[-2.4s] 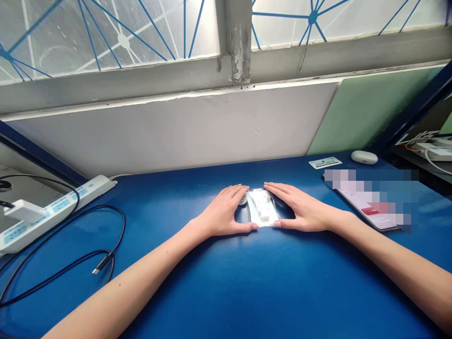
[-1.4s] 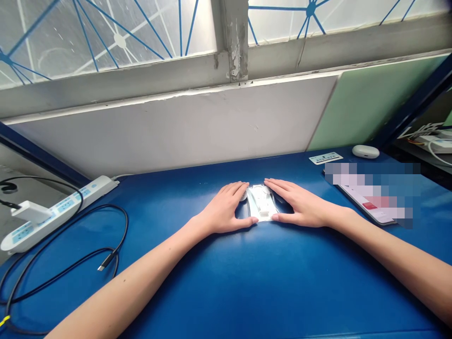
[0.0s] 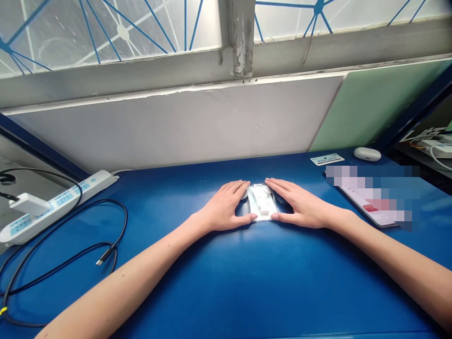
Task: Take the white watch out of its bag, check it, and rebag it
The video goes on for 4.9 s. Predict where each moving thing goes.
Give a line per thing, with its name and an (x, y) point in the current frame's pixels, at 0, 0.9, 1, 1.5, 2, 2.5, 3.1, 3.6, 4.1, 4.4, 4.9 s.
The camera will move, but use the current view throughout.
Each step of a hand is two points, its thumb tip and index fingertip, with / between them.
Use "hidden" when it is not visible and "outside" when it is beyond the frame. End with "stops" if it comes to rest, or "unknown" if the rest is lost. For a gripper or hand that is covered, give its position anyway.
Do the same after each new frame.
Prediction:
left hand: (256, 218)/(252, 184) (248, 201)/(248, 185) (250, 201)/(249, 185) (257, 214)/(253, 187) (250, 221)/(248, 187) stops
right hand: (273, 218)/(265, 182) (277, 195)/(269, 186) (278, 197)/(268, 190) (275, 212)/(266, 184) (276, 213)/(267, 184) (278, 216)/(267, 186) (277, 215)/(269, 183) (278, 216)/(267, 183) stops

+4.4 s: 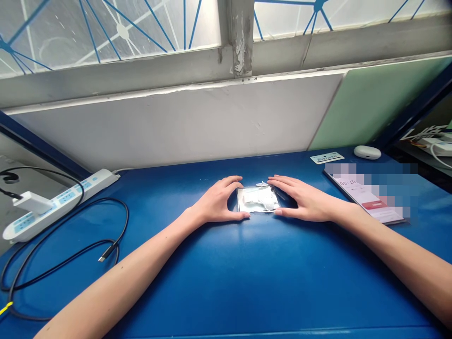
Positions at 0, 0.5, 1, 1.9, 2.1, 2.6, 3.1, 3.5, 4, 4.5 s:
left hand: (248, 218)/(246, 190) (249, 218)/(247, 189) (249, 219)/(246, 190) (244, 204)/(244, 173) (246, 211)/(244, 170) (248, 218)/(248, 190) (250, 221)/(247, 190) (250, 218)/(248, 190) (257, 217)/(253, 192) (257, 218)/(256, 191)
right hand: (276, 214)/(267, 182) (277, 217)/(267, 181) (279, 216)/(268, 182) (277, 185)/(273, 181) (275, 187)/(271, 180) (276, 210)/(267, 186) (278, 215)/(268, 184) (279, 216)/(268, 184) (275, 217)/(263, 187) (268, 210)/(260, 188)

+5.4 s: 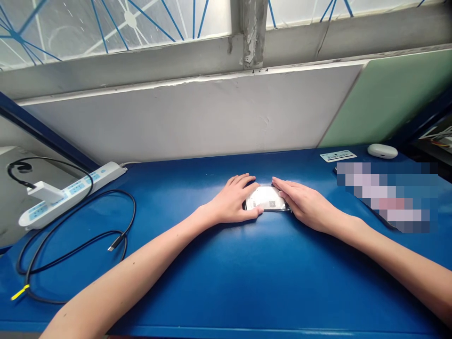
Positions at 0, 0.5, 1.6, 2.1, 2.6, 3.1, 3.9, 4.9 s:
right hand: (284, 195)/(271, 181) (284, 194)/(270, 184) (285, 193)/(269, 186) (283, 192)/(276, 192) (282, 194)/(275, 194) (279, 200)/(274, 192) (285, 195)/(279, 191) (282, 200)/(280, 192)

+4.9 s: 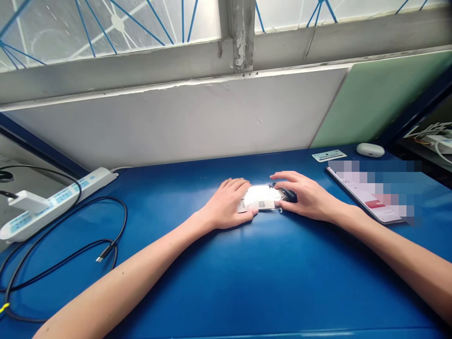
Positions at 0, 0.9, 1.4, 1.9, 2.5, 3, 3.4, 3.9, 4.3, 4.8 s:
clear plastic bag with white label: (261, 198) (260, 198) (264, 199) (274, 204) stops
white wristwatch: hidden (279, 194) (290, 165) (270, 193) (266, 174) (261, 168) (256, 168) stops
left hand: (256, 212)/(254, 191) (256, 213)/(257, 187) (255, 214)/(256, 187) (270, 209)/(276, 181) (257, 188)/(262, 191) (271, 183)/(283, 193) (269, 183)/(278, 191) (262, 189)/(277, 198) (264, 189)/(280, 201) (260, 189)/(275, 202)
right hand: (276, 201)/(274, 194) (277, 199)/(271, 194) (294, 170)/(291, 164) (275, 199)/(268, 195) (260, 181)/(268, 178) (261, 150)/(240, 158) (256, 154)/(237, 159) (253, 155)/(232, 164) (255, 155)/(237, 164) (259, 151)/(236, 161)

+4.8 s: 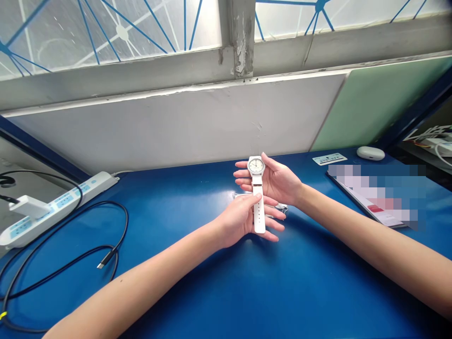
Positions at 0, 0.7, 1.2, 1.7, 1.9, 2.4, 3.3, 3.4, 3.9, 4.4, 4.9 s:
white wristwatch: (256, 174) (257, 176) (257, 175) (258, 173) (257, 176) (258, 174) (257, 170) (258, 169) (262, 165) (257, 166) (254, 175)
left hand: (262, 193)/(278, 207) (259, 188)/(277, 199) (266, 190)/(278, 201) (263, 190)/(276, 205) (266, 194)/(280, 209) (262, 193)/(273, 204) (265, 192)/(272, 200) (267, 192)/(273, 200) (271, 196)/(285, 205) (265, 191)/(267, 184) (266, 188)/(272, 196)
right hand: (261, 155)/(238, 165) (255, 158)/(237, 167) (249, 166)/(235, 173) (255, 156)/(234, 171) (256, 155)/(234, 171) (261, 155)/(235, 164) (243, 171)/(235, 172) (246, 166)/(236, 169) (268, 142)/(245, 154) (257, 151)/(251, 151) (249, 163)/(244, 169)

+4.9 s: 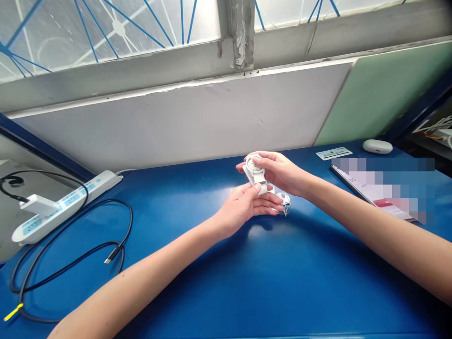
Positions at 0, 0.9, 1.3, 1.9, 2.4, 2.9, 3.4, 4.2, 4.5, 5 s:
clear plastic bag with white label: (278, 200) (278, 200) (278, 200) (278, 200) (278, 200) (278, 200) (266, 202) stops
white wristwatch: (256, 170) (256, 172) (258, 173) (258, 177) (252, 169) (271, 193) (278, 190) (287, 195) (281, 195) (279, 194)
left hand: (268, 183)/(274, 192) (266, 181)/(271, 194) (267, 186)/(275, 195) (271, 191)/(275, 192) (251, 178)/(256, 179) (259, 197)/(274, 187) (268, 210)/(259, 181) (267, 213)/(262, 187) (266, 214)/(263, 190) (267, 215)/(264, 190)
right hand: (250, 159)/(245, 165) (252, 163)/(240, 163) (260, 145)/(239, 156) (261, 144)/(241, 159) (261, 161)/(250, 164) (282, 202)/(269, 192) (294, 194)/(280, 187) (306, 200)/(291, 194) (295, 201)/(280, 197) (293, 201)/(281, 200)

